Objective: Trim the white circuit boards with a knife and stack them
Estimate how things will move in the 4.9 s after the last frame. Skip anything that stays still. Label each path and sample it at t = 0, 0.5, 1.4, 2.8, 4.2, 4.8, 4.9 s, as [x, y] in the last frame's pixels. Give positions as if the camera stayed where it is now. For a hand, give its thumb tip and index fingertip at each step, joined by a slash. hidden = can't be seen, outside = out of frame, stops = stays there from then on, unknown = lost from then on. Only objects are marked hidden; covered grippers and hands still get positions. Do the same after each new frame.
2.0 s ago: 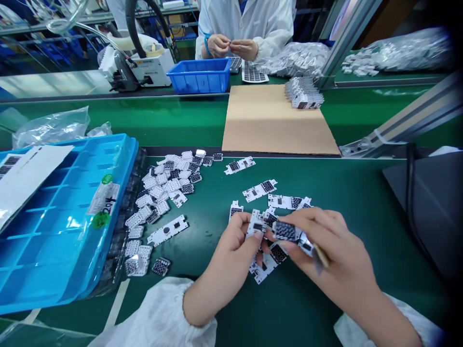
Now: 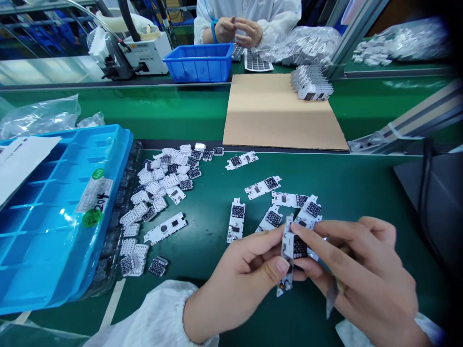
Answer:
craft knife with pale handle: [332, 293] [308, 281] [311, 226] [353, 223] [247, 269] [226, 286] [274, 255]
white circuit board: [287, 256] [272, 249] [267, 259] [255, 257] [331, 230] stops
black perforated display module: [299, 247] [274, 245] [263, 247] [255, 241] [339, 232] stops
white circuit board: [166, 228] [166, 228] [166, 228] [166, 228] [153, 222] [151, 233] [203, 234]
black perforated display module: [158, 266] [158, 266] [158, 266] [158, 266] hidden [216, 265] [260, 241]
left hand: [292, 257]/[305, 222] [284, 241]/[283, 245] [279, 238]/[290, 243] [271, 234]/[284, 252] [154, 226]/[162, 211] [142, 236]/[152, 204] [193, 242]/[198, 210]
right hand: [299, 251]/[291, 230] [283, 248]/[277, 228] [312, 228]/[294, 212] [344, 217]/[340, 223] [236, 245]/[233, 231] [219, 259]/[211, 255] [257, 240]/[252, 234]

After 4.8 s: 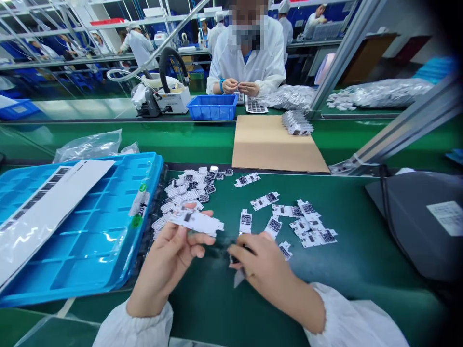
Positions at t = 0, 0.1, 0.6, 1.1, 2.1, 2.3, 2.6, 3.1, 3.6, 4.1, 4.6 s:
craft knife with pale handle: [242, 274] [277, 248] [312, 242] [320, 243] [321, 249] [319, 253] [314, 262] [311, 255] [312, 259] [321, 255] [322, 253]
white circuit board: [197, 222] [231, 222] [274, 225] [284, 223] [291, 242] [286, 239] [283, 232] [286, 233] [278, 233] [273, 227] [282, 229]
black perforated display module: [234, 256] [267, 236] [308, 225] [306, 225] [295, 227] [293, 229] [290, 229] [301, 230] [294, 238] [288, 231] [289, 224]
left hand: [191, 224]/[193, 205] [223, 228]/[225, 209] [257, 219]/[258, 208] [263, 220]/[274, 218] [289, 242]/[303, 235] [288, 240]/[302, 239] [287, 234]/[298, 239] [284, 231]/[289, 228] [283, 235]/[287, 234] [269, 226]/[278, 222] [288, 242]/[290, 220]
right hand: [235, 254]/[229, 250] [263, 238]/[260, 232] [294, 234]/[289, 228] [292, 238]/[290, 232] [288, 243]/[291, 232] [289, 242]/[289, 235] [291, 243]/[282, 233] [292, 238]/[287, 233] [293, 240]/[285, 241] [294, 249]/[284, 235] [295, 242]/[291, 230]

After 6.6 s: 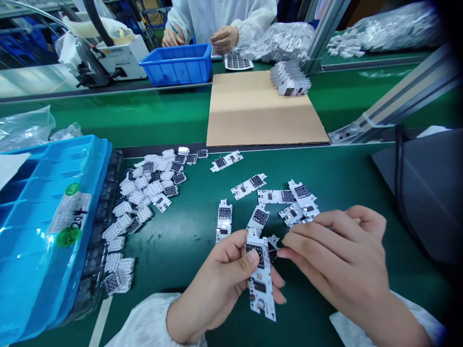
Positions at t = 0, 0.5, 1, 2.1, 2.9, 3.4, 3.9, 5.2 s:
white circuit board: [260, 275] [259, 277] [259, 276] [305, 304] [311, 302] [319, 317] hidden hidden
white circuit board with black module: [271, 249] [271, 249] [271, 249] [271, 249] [271, 249] [271, 249] [271, 249] [285, 257]
white circuit board with black module: [302, 196] [302, 196] [302, 196] [307, 200] [323, 228] [319, 224] [325, 218] hidden
left hand: [263, 248]/[270, 255] [267, 250]/[271, 257] [270, 252]/[269, 258] [294, 306]/[309, 308] [287, 295]/[308, 284] [320, 318]/[300, 293] [296, 289]/[296, 300] [322, 335]/[313, 313]
right hand: [282, 237]/[289, 244] [289, 239]/[288, 251] [290, 241]/[294, 248] [303, 199]/[308, 201] [332, 237]/[322, 223] [320, 220]/[336, 211] [321, 218]/[326, 210] [284, 244]/[291, 242]

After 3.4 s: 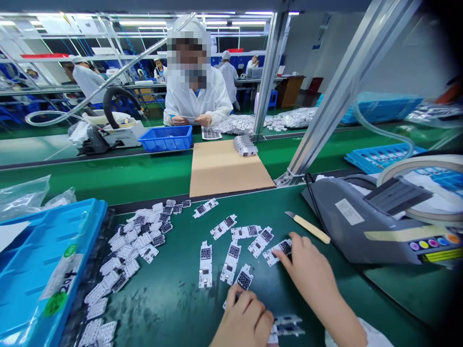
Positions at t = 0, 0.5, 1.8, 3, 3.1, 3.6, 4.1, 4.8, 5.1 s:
white circuit board: [284, 333] hidden hidden outside [286, 346] outside stops
white circuit board with black module: [242, 283] [242, 283] [255, 283] [284, 323] [283, 320] [282, 320] [281, 321] hidden hidden
white circuit board with black module: [261, 242] [261, 242] [261, 242] [253, 248] [254, 248] [271, 258] [302, 284] [272, 301] [280, 309]
left hand: [282, 331]/[270, 317] [266, 313]/[270, 326] [285, 346]/[280, 332] outside/[283, 315] outside/[282, 313] outside/[281, 316] outside/[278, 316] outside/[263, 295] outside/[267, 303]
right hand: [279, 248]/[290, 239] [280, 246]/[284, 240] [257, 275]/[260, 271] [256, 247]/[260, 241] [258, 250]/[262, 244] [279, 261]/[280, 255] [321, 280]/[296, 277] [267, 299]/[261, 305] [265, 258]/[256, 263]

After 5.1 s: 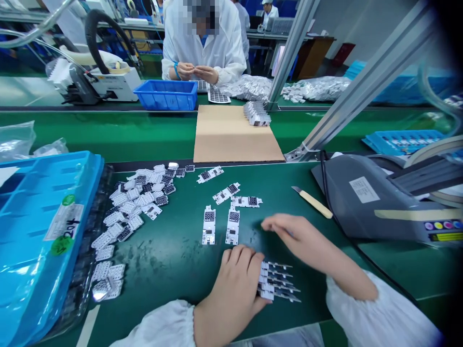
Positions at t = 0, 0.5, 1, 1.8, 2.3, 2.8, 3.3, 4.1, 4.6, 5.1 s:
white circuit board with black module: [226, 193] [226, 193] [226, 193] [226, 193] [226, 193] [226, 193] [226, 193] [256, 197] [265, 224] [272, 248]
white circuit board with black module: [247, 201] [262, 205] [261, 242] [277, 261] [277, 262] hidden hidden hidden hidden hidden
white circuit board with black module: [233, 226] [233, 226] [233, 226] [233, 226] [262, 204] [264, 239] [270, 250] [274, 251] [272, 248] hidden
left hand: [267, 301]/[265, 261] [265, 298]/[265, 260] [263, 299]/[265, 244] [267, 308]/[264, 255] [271, 311]/[266, 256] [263, 304]/[263, 240] [267, 309]/[261, 240] [257, 268]/[262, 250] [264, 300]/[261, 248] [263, 299]/[260, 242]
right hand: [270, 224]/[260, 227] [270, 207]/[273, 208] [281, 241]/[263, 236] [248, 220]/[246, 218] [262, 207]/[258, 199] [260, 241]/[255, 237] [265, 245]/[257, 251] [262, 202]/[256, 200] [262, 224]/[261, 223] [265, 280]/[252, 247]

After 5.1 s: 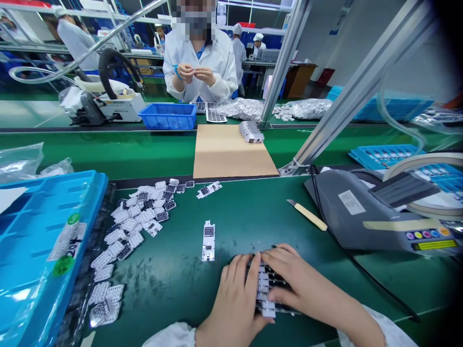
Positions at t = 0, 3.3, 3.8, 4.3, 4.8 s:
white circuit board with black module: [209, 190] [209, 190] [202, 195] [242, 230] [231, 233]
white circuit board with black module: [208, 241] [208, 241] [215, 236] [223, 230] [225, 227]
right hand: [265, 296]/[251, 262] [250, 150]/[250, 135] [201, 196]/[201, 191] [238, 230]/[236, 230] [233, 239]/[230, 240]

